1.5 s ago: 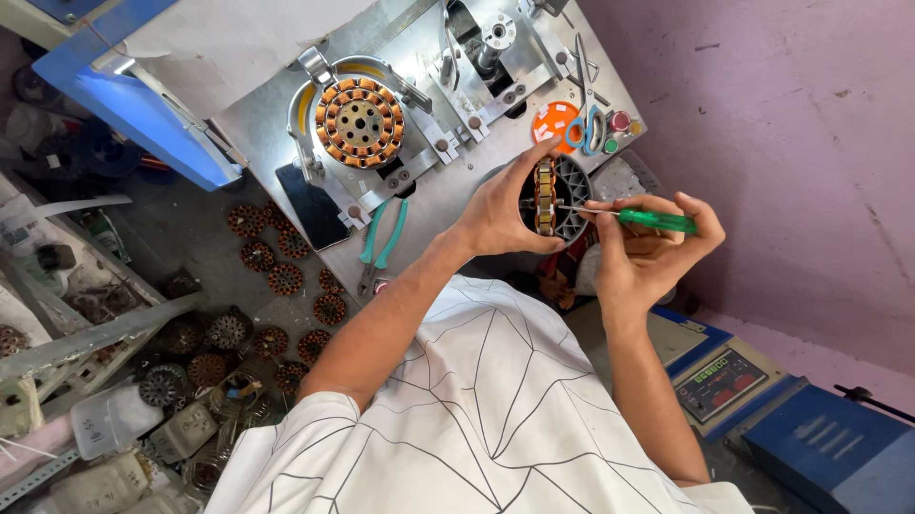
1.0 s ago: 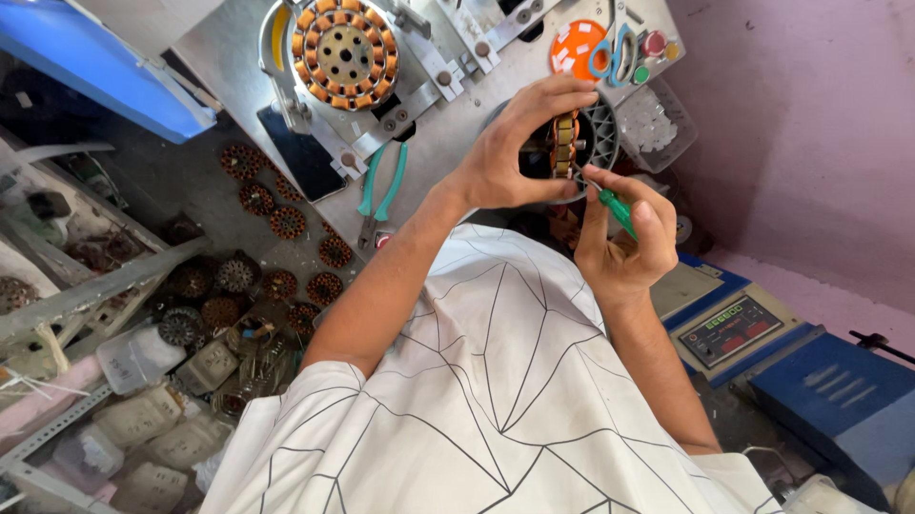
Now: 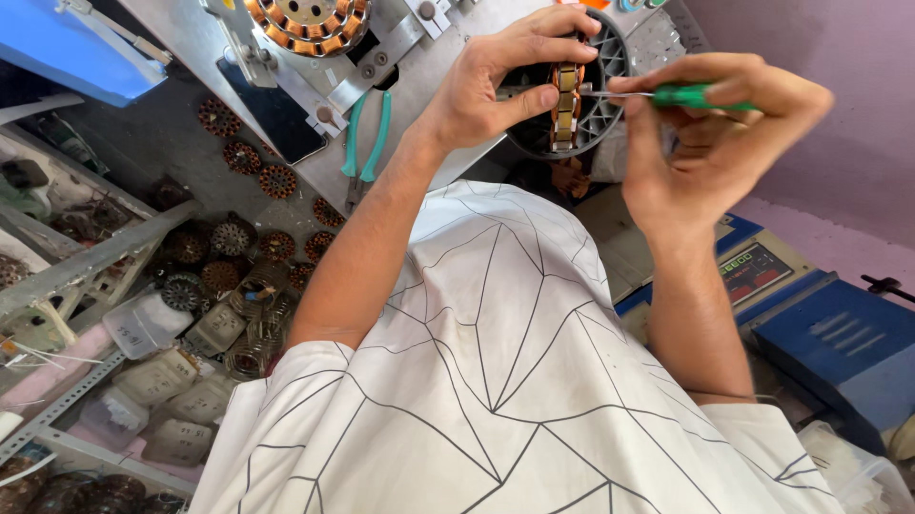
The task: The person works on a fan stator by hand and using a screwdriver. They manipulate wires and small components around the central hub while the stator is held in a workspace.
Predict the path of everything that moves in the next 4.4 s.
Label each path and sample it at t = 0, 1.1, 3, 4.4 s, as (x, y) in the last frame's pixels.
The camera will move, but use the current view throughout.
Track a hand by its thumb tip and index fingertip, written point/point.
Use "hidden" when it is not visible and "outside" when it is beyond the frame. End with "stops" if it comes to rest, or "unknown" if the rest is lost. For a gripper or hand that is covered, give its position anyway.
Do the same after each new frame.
copper-wound fan stator with shaft: (566, 103) (554, 126) (558, 95) (556, 88)
green-handled screwdriver: (663, 96) outside (620, 149) (605, 146)
small white insulation piece: hidden hidden (568, 149) (576, 84)
left hand: (561, 97)/(587, 58) (537, 123)/(562, 62) (554, 156)/(557, 140) (556, 100)/(579, 53)
right hand: (638, 84)/(721, 102) outside (589, 141)/(594, 128) (577, 92)/(589, 92)

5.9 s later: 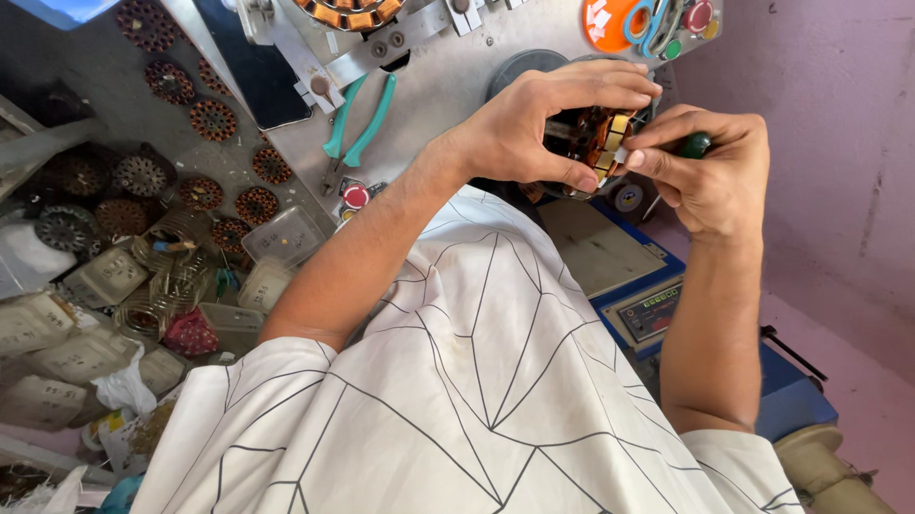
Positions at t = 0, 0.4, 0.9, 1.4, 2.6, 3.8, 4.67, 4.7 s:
copper-wound fan stator with shaft: (606, 140) (601, 146) (597, 149) (590, 162) (601, 158) (568, 177) (568, 168) (571, 170)
green-handled screwdriver: (692, 147) (684, 137) (678, 135) (682, 186) (701, 187) (731, 78) (685, 101) (687, 105)
left hand: (591, 195)/(643, 105) (585, 201)/(643, 107) (584, 198)/(640, 107) (590, 220)/(662, 89) (604, 174)/(644, 135) (582, 232)/(648, 112) (610, 184)/(624, 110) (617, 184)/(633, 118)
right hand: (627, 153)/(639, 137) (613, 148)/(632, 137) (607, 144)/(626, 136) (713, 172)/(745, 148) (677, 180)/(767, 200) (720, 51)/(721, 36) (667, 66)/(680, 50) (670, 67)/(680, 54)

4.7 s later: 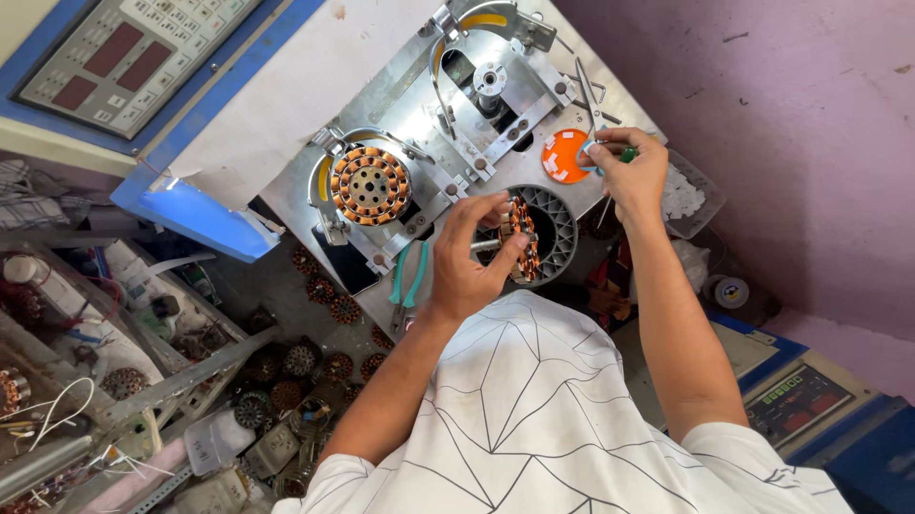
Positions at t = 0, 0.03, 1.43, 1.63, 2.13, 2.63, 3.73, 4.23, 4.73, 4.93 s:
copper-wound fan stator with shaft: (519, 238) (520, 239) (513, 224) (513, 224) (514, 221) (520, 222) (516, 228) (521, 225) (528, 227) (529, 228)
green-handled screwdriver: (622, 166) (624, 168) (575, 282) (561, 285) (564, 250) (551, 257) (564, 201) (596, 215) (594, 248) (581, 258)
small white insulation piece: hidden hidden (523, 280) (517, 281) (525, 226) (520, 225) hidden hidden hidden hidden
left hand: (526, 239)/(506, 195) (528, 237)/(512, 197) (515, 277)/(513, 269) (512, 284)/(509, 277) (497, 235)/(501, 194) (510, 236)/(517, 203) (505, 243)/(509, 202) (535, 274)/(516, 170) (520, 241)/(533, 187) (518, 233)/(534, 199)
right hand: (595, 150)/(599, 137) (595, 150)/(599, 139) (529, 280)/(533, 265) (528, 281)/(527, 271) (531, 234)/(536, 226) (525, 229)/(529, 226) (524, 224)/(527, 211) (603, 205)/(629, 178) (570, 239)/(628, 243) (559, 247)/(605, 271)

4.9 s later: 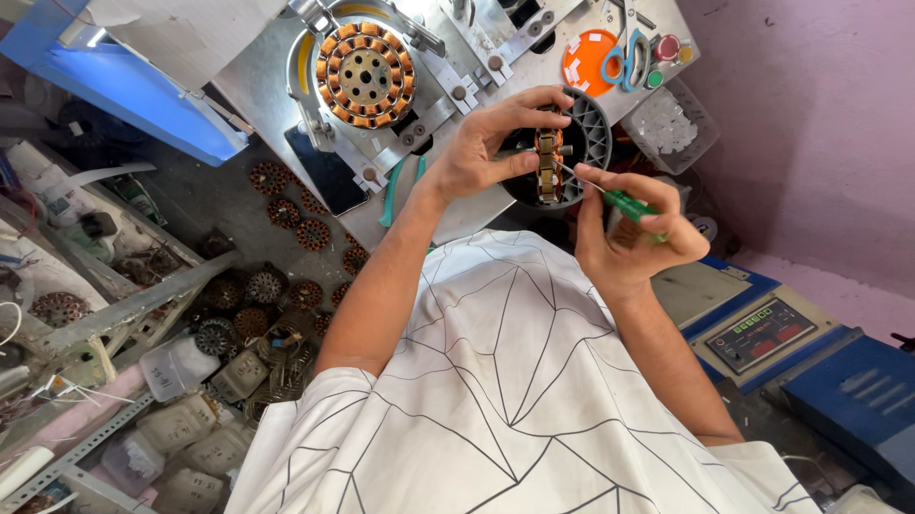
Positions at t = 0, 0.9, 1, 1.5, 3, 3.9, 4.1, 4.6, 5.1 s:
copper-wound fan stator with shaft: (549, 161) (547, 167) (546, 165) (546, 166) (540, 171) (550, 140) (550, 140) (547, 177) (544, 170)
green-handled screwdriver: (615, 198) (595, 169) (613, 161) (604, 125) (635, 24) (601, 242) (610, 233) (606, 220) (592, 212)
small white insulation piece: hidden hidden hidden hidden hidden (564, 215) (566, 199) (563, 179) (556, 171)
left hand: (539, 165)/(564, 124) (540, 176)/(560, 136) (540, 171)/(561, 131) (541, 162)/(557, 129) (525, 149)/(518, 110) (557, 218)/(559, 211) (549, 205)/(548, 188) (543, 185)/(563, 151) (541, 170)/(559, 144)
right hand: (587, 185)/(646, 215) (578, 172)/(625, 172) (594, 161)/(654, 151) (590, 136)/(634, 80) (621, 19)/(624, 16) (579, 215)/(576, 209) (581, 197)/(584, 185) (570, 187)/(577, 179) (562, 179)/(567, 171)

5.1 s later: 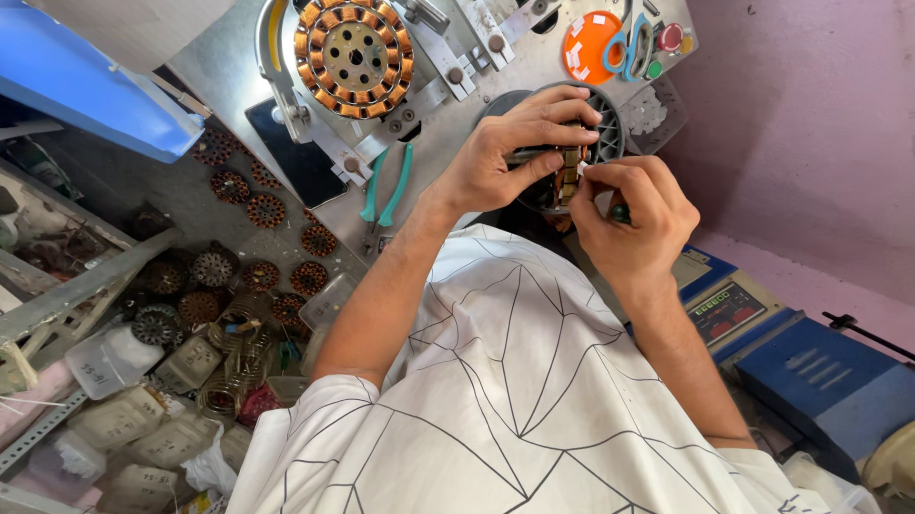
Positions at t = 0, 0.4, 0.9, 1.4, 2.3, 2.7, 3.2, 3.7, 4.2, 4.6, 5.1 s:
copper-wound fan stator with shaft: (570, 167) (562, 162) (560, 152) (556, 159) (551, 169) (562, 166) (553, 182) (548, 181) (553, 169) (560, 226) (560, 226)
green-handled screwdriver: (619, 213) (561, 162) (525, 163) (549, 128) (564, 156) (735, 206) (687, 333) (614, 139) (615, 151) stops
round gray ribbed plastic holder: (575, 146) (575, 146) (575, 146) (575, 146) (575, 146) (575, 146) (553, 169) (591, 203) stops
left hand: (564, 165)/(588, 139) (563, 163)/(583, 128) (563, 157)/(581, 116) (561, 155)/(577, 118) (555, 200)/(575, 131) (566, 223)/(576, 86) (547, 215)/(577, 86) (548, 228)/(561, 104) (532, 220)/(535, 88) (529, 426)/(505, 398) (548, 389)/(526, 373)
right hand: (587, 176)/(596, 169) (584, 176)/(590, 161) (578, 168)/(586, 157) (582, 165)/(587, 147) (569, 165)/(578, 149) (628, 130)/(638, 118) (561, 149)/(537, 162) (566, 102)/(574, 69) (537, 204)/(537, 195) (559, 282)/(557, 277) (602, 260)/(601, 257)

